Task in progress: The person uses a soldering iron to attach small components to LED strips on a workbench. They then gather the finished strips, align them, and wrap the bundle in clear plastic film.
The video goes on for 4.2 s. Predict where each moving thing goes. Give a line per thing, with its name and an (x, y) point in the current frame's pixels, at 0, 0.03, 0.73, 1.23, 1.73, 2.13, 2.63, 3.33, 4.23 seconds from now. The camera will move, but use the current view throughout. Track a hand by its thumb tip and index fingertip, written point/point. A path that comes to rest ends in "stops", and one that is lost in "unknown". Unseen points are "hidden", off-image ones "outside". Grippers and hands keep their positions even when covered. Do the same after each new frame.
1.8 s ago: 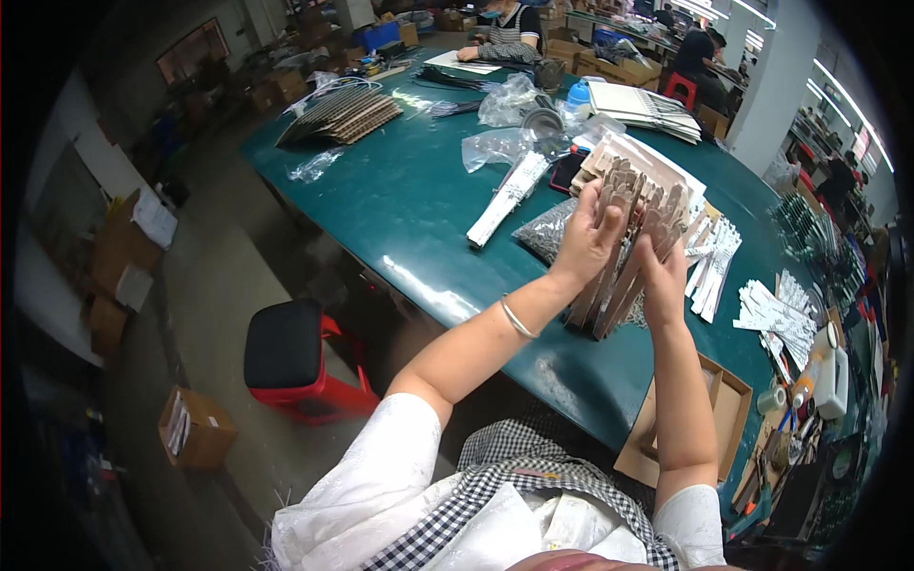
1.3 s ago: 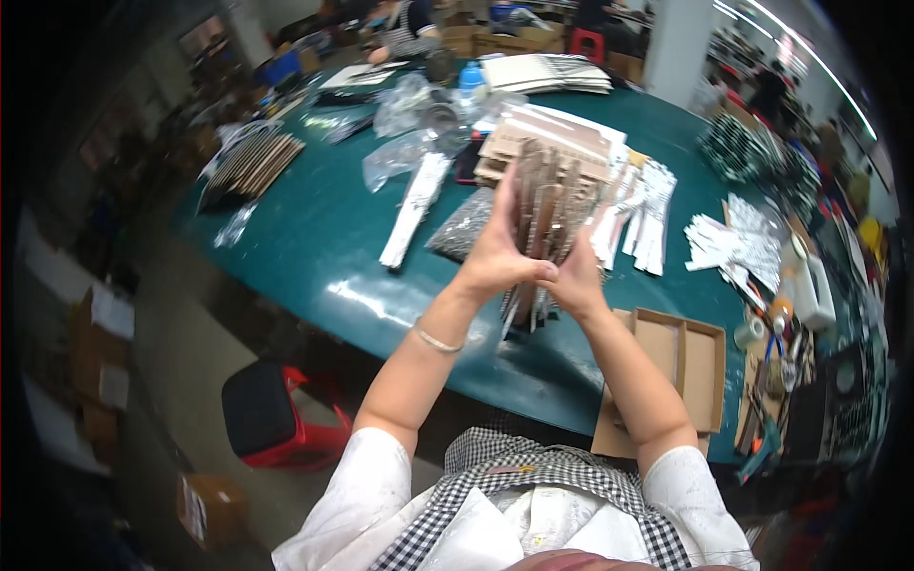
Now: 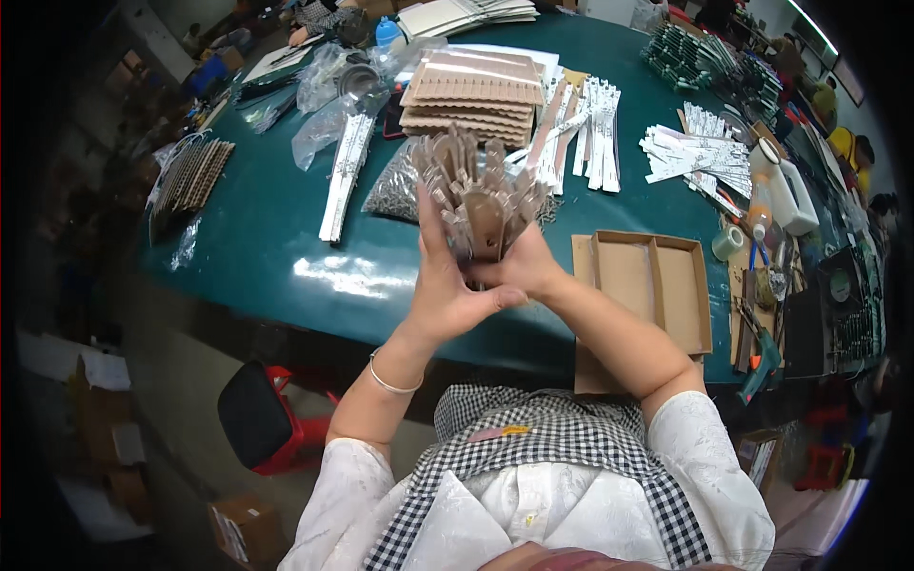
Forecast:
bundle of LED strips: (481, 211) (483, 213) (496, 182) (533, 175) (547, 178) (539, 191) (498, 221) (516, 210) (542, 217)
left hand: (525, 306)/(416, 182) (521, 307)/(413, 180) (522, 273)/(427, 202) (503, 279)/(473, 219) (532, 288)/(510, 233) (538, 288)/(522, 254) (543, 321)/(550, 296) (555, 342)/(556, 317) (528, 320)/(501, 324)
right hand: (460, 269)/(459, 194) (463, 267)/(461, 194) (463, 230)/(471, 182) (485, 224)/(491, 166) (517, 213)/(530, 160) (501, 231)/(539, 166) (508, 280)/(506, 227) (514, 303)/(502, 270) (519, 285)/(516, 262)

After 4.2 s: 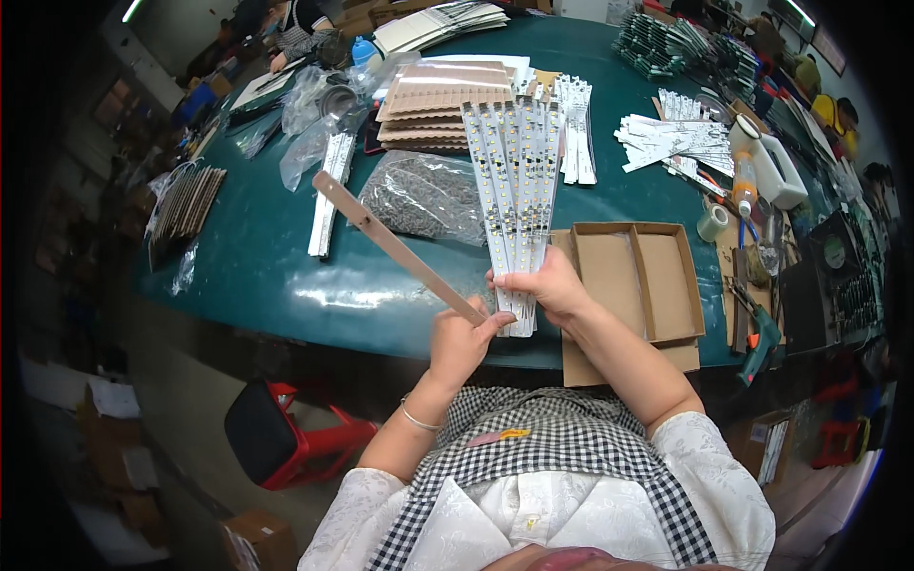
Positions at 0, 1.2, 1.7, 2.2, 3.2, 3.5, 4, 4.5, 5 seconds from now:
bundle of LED strips: (516, 214) (512, 212) (505, 212) (520, 204) (510, 281) (490, 256) (472, 195) (451, 216) (463, 211)
left hand: (511, 316)/(485, 323) (512, 330)/(493, 298) (536, 335)/(532, 312) (542, 320)/(539, 288) (535, 329)/(533, 293) (525, 330)/(522, 300) (532, 292)/(533, 292) (499, 257)/(506, 264) (514, 265)/(521, 263)
right hand: (497, 282)/(494, 261) (491, 284)/(494, 256) (496, 311)/(496, 264) (500, 311)/(492, 264) (506, 344)/(485, 289) (496, 337)/(484, 289) (474, 271)/(471, 248) (511, 305)/(512, 250) (513, 322)/(523, 259)

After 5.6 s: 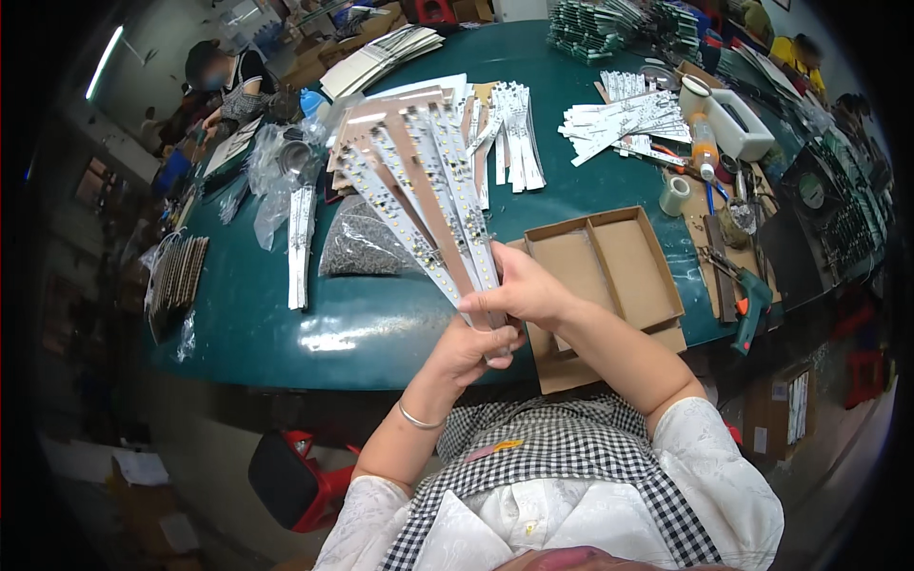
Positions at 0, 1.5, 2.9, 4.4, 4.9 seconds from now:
bundle of LED strips: (440, 221) (478, 204) (469, 203) (499, 246) (522, 244)
roll of clear plastic film: (676, 196) (676, 196) (528, 296) (490, 327) (473, 335)
left hand: (516, 328)/(513, 312) (534, 324)/(525, 314) (502, 325)/(496, 296) (499, 339)/(491, 322) (462, 314)/(453, 300)
right hand: (459, 302)/(457, 258) (489, 297)/(482, 254) (538, 308)/(530, 273) (505, 319)/(500, 311) (470, 283)/(471, 278)

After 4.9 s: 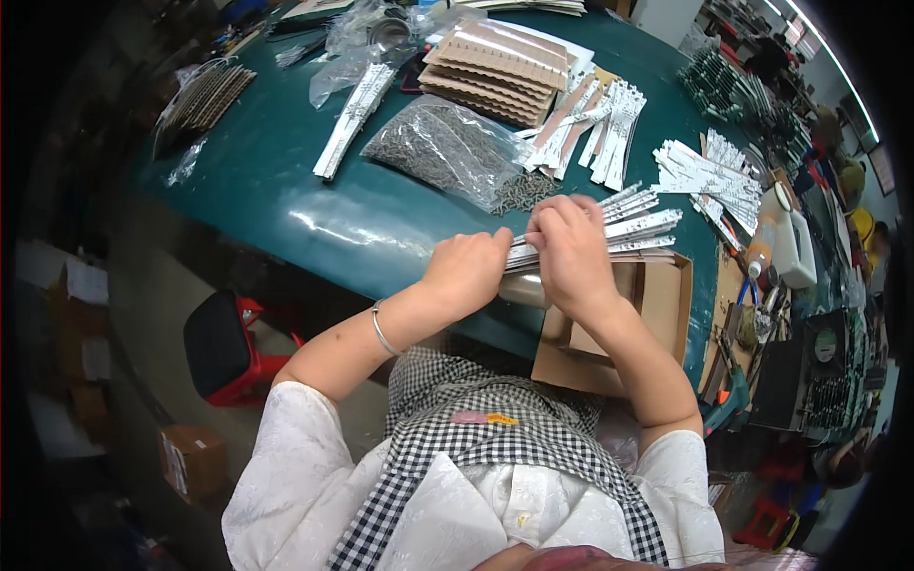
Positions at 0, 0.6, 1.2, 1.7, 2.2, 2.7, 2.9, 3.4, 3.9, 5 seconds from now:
bundle of LED strips: (593, 233) (579, 251) (565, 208) (583, 227) (613, 387) (612, 381) (624, 366) (644, 204) (659, 227) (546, 188)
roll of clear plastic film: (524, 288) (524, 288) (512, 271) (578, 275) (533, 304) (633, 277) (634, 238) (558, 292) hidden (574, 299)
left hand: (494, 264)/(494, 246) (483, 245)/(534, 215) (501, 257)/(503, 212) (519, 312)/(536, 264) (517, 385)/(556, 350) (496, 333)/(542, 319) (514, 317)/(532, 303) (532, 245)/(536, 197) (526, 341)/(556, 336) (527, 315)/(522, 299)
right hand: (531, 240)/(536, 236) (520, 210)/(524, 216) (505, 294)/(534, 257) (560, 271)/(566, 245) (566, 296)/(533, 281) (668, 316)/(630, 284) (650, 253)/(621, 246) (557, 333)/(576, 296) (579, 250)/(569, 221) (533, 305)/(560, 265)

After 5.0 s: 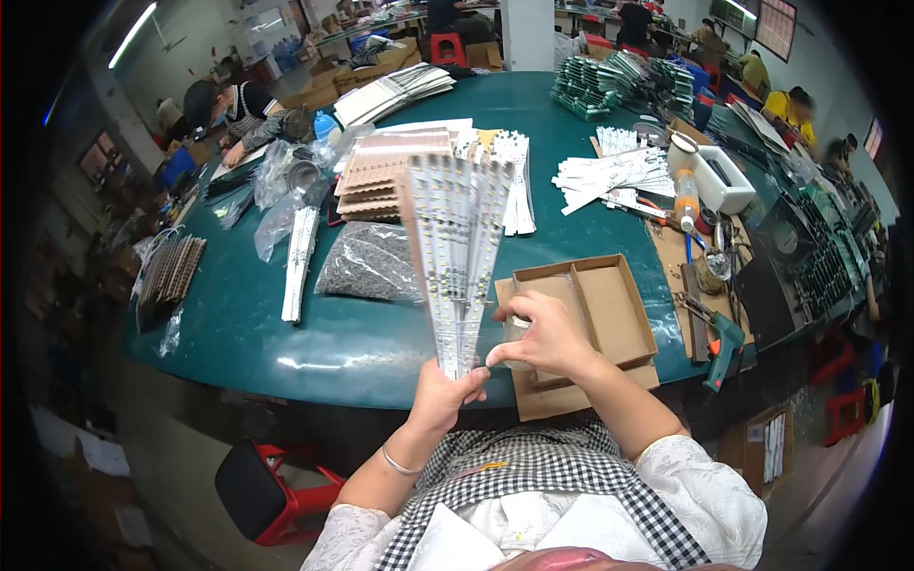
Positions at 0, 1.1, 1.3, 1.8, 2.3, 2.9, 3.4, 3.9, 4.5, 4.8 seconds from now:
bundle of LED strips: (457, 264) (447, 301) (470, 295) (432, 292) (398, 286) (477, 345) (419, 314) (396, 347) stops
roll of clear plastic film: (520, 340) (505, 373) (509, 376) (507, 332) (503, 287) (534, 342) (518, 362) (473, 385) (477, 378) (476, 389)
left hand: (489, 370)/(481, 359) (500, 378)/(485, 346) (496, 384)/(483, 348) (475, 350)/(456, 331) (454, 378)/(437, 359) (498, 397)/(472, 347) (418, 366)/(394, 311) (474, 412)/(455, 347) (457, 362)/(455, 361) (423, 332)/(426, 333)
right hand: (490, 360)/(500, 318) (480, 385)/(490, 349) (495, 393)/(492, 363) (474, 359)/(478, 352) (489, 277)/(503, 276) (523, 315)/(530, 318) (506, 352)/(514, 342) (466, 377)/(477, 364) (469, 396)/(486, 341) (469, 393)/(475, 356)

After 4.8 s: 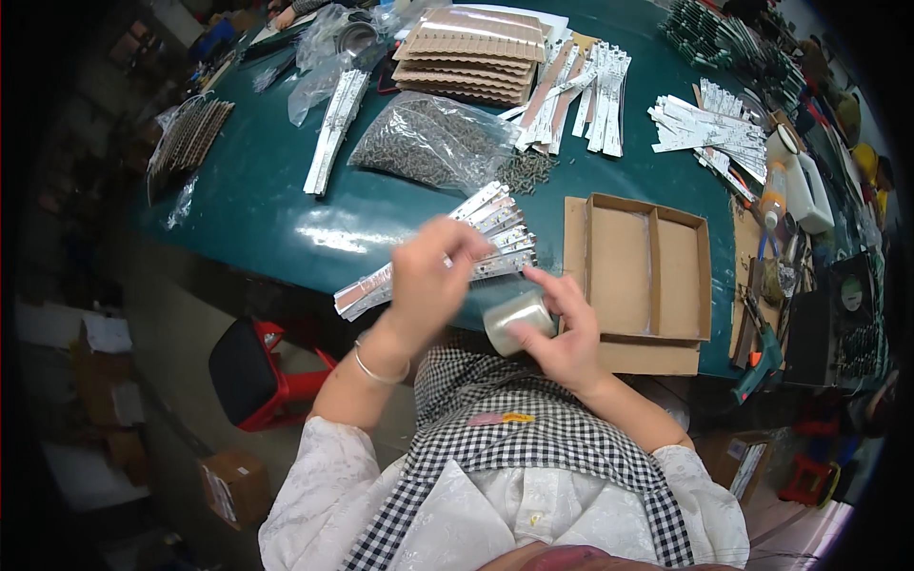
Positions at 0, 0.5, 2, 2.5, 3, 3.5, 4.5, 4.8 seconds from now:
bundle of LED strips: (428, 260) (428, 260) (516, 300) (508, 283) (511, 308) (539, 353) (487, 231) (506, 230)
roll of clear plastic film: (518, 323) (507, 296) (568, 289) (566, 294) (607, 318) (596, 308) (573, 288) (584, 280)
left hand: (473, 239)/(476, 241) (469, 192)/(457, 194) (491, 313)/(543, 269) (517, 302)/(514, 264) (508, 314)/(521, 286) (529, 393)/(553, 341) (500, 249)/(486, 188) (509, 256)/(507, 197)
right hand: (510, 325)/(526, 281) (497, 283)/(517, 271) (542, 282)/(554, 238) (539, 279)/(573, 215) (594, 347)/(601, 279) (614, 349)/(599, 333) (584, 290)/(602, 251) (561, 284)/(602, 237)

